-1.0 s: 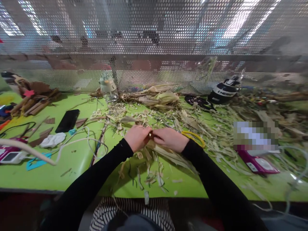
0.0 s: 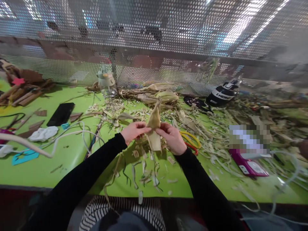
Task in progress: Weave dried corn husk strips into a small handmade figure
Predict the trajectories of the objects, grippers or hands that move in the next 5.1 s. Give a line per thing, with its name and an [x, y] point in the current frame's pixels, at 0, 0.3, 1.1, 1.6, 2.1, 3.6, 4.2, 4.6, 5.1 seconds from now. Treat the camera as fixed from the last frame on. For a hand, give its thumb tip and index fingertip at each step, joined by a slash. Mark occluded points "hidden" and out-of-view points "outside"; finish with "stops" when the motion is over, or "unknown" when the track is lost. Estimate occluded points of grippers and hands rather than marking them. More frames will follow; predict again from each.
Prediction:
dried corn husk bundle: [154, 127] [153, 127] [153, 127] [151, 126] [149, 122] [179, 126] [152, 130] [147, 126] [144, 125]
left hand: [153, 129]/[150, 130] [155, 131]/[149, 131] [152, 130]/[150, 131] [150, 130]/[146, 133] [148, 127]/[145, 130] [149, 122]/[147, 124] [151, 127]/[150, 129] [145, 119]/[144, 125] [140, 116]/[144, 119]
right hand: [156, 128]/[155, 128] [154, 130]/[154, 130] [152, 130]/[154, 132] [151, 129]/[152, 131] [152, 128]/[151, 134] [154, 131]/[152, 129] [147, 129]/[148, 130] [144, 132]/[147, 134] [145, 133]/[146, 130]

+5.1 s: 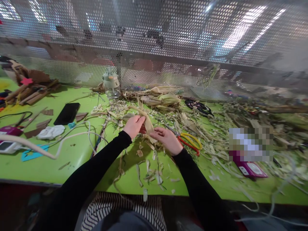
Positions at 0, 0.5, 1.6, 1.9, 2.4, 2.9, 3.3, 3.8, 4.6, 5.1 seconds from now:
dried corn husk bundle: [149, 126] [148, 123] [142, 119] [145, 117] [165, 124] [164, 125] [163, 123] [149, 119] [157, 112] [157, 115]
left hand: [145, 117]/[148, 121] [149, 122]/[147, 123] [147, 121]/[150, 124] [150, 119]/[151, 125] [167, 136]/[162, 142] [165, 131]/[165, 137] [165, 130]/[161, 135] [152, 121]/[155, 122] [161, 128]/[153, 131] [154, 129]/[151, 130]
right hand: [149, 134]/[150, 131] [148, 132]/[150, 135] [148, 134]/[148, 133] [149, 134]/[148, 133] [168, 115]/[162, 118] [166, 115]/[162, 121] [163, 116]/[162, 119] [153, 126]/[153, 130] [160, 122]/[158, 127] [155, 126]/[158, 131]

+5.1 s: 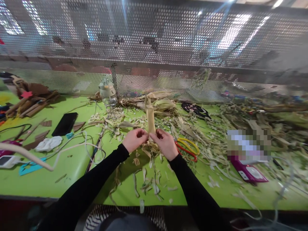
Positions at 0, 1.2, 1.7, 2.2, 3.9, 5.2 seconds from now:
dried corn husk bundle: [151, 122] [198, 115] [158, 119] [143, 126] [156, 150] [144, 134]
left hand: [149, 136]/[146, 137] [121, 116]/[119, 118] [147, 127]/[148, 125] [147, 126]/[150, 130] [160, 155]/[159, 150] [146, 127]/[152, 128]
right hand: [148, 134]/[153, 138] [181, 125]/[181, 126] [148, 136]/[148, 136] [143, 142]/[143, 143] [157, 151]/[157, 147] [143, 134]/[143, 136]

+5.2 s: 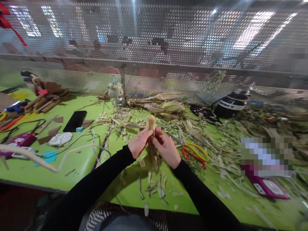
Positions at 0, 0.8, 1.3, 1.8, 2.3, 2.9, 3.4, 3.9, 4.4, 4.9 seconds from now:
dried corn husk bundle: [152, 136] [161, 138] [159, 139] [157, 139] [155, 136] [154, 135] [157, 135] [215, 136] [155, 138] [143, 135]
left hand: [154, 129]/[160, 130] [159, 142]/[155, 142] [156, 141]/[153, 142] [155, 141]/[152, 142] [154, 140]/[150, 141] [154, 140]/[150, 139] [150, 137]/[147, 137] [117, 120]/[115, 121] [151, 131]/[155, 127] [141, 119]/[146, 122]
right hand: [151, 136]/[150, 138] [159, 135]/[165, 142] [157, 137]/[160, 141] [156, 138]/[160, 143] [154, 138]/[154, 139] [153, 137]/[153, 138] [152, 138]/[155, 140] [199, 132]/[197, 130] [150, 139]/[150, 139] [140, 152]/[141, 159]

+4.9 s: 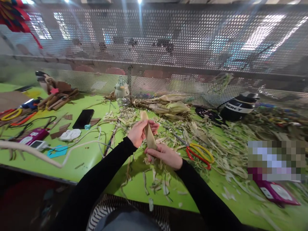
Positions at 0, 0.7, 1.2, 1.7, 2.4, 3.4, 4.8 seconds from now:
dried corn husk bundle: [149, 134] [143, 136] [141, 133] [154, 127] [141, 107] [143, 115] [149, 115]
left hand: [147, 119]/[152, 122] [136, 114]/[138, 117] [134, 113]/[136, 117] [158, 129]/[163, 133] [146, 122]/[146, 125] [145, 126]/[148, 128] [153, 127]/[152, 131]
right hand: [147, 150]/[147, 157] [159, 140]/[150, 150] [148, 145]/[149, 154] [162, 137]/[159, 143] [178, 141]/[179, 146] [175, 148]/[174, 151] [182, 132]/[186, 136]

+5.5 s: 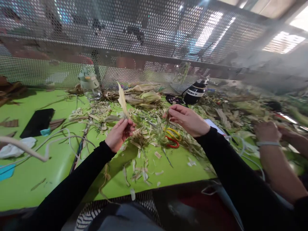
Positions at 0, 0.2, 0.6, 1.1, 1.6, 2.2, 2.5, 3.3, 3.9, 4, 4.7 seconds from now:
dried corn husk bundle: [123, 105] [134, 101] [134, 100] [131, 106] [140, 116] [142, 120] [140, 122] [147, 145] [131, 118] [133, 119] [145, 140]
left hand: [130, 119]/[131, 122] [141, 114]/[141, 120] [136, 112]/[137, 117] [137, 114]/[137, 120] [143, 124]/[142, 129] [142, 130]/[143, 133] [143, 129]/[142, 135] [144, 152]/[136, 158] unknown
right hand: [168, 110]/[168, 114] [156, 110]/[156, 112] [164, 104]/[164, 108] [151, 119]/[154, 121] [148, 119]/[150, 121] [142, 128]/[143, 132] [140, 128]/[142, 134] [151, 128]/[152, 129] [143, 125]/[141, 129] [142, 124]/[140, 128] [143, 122]/[144, 125]

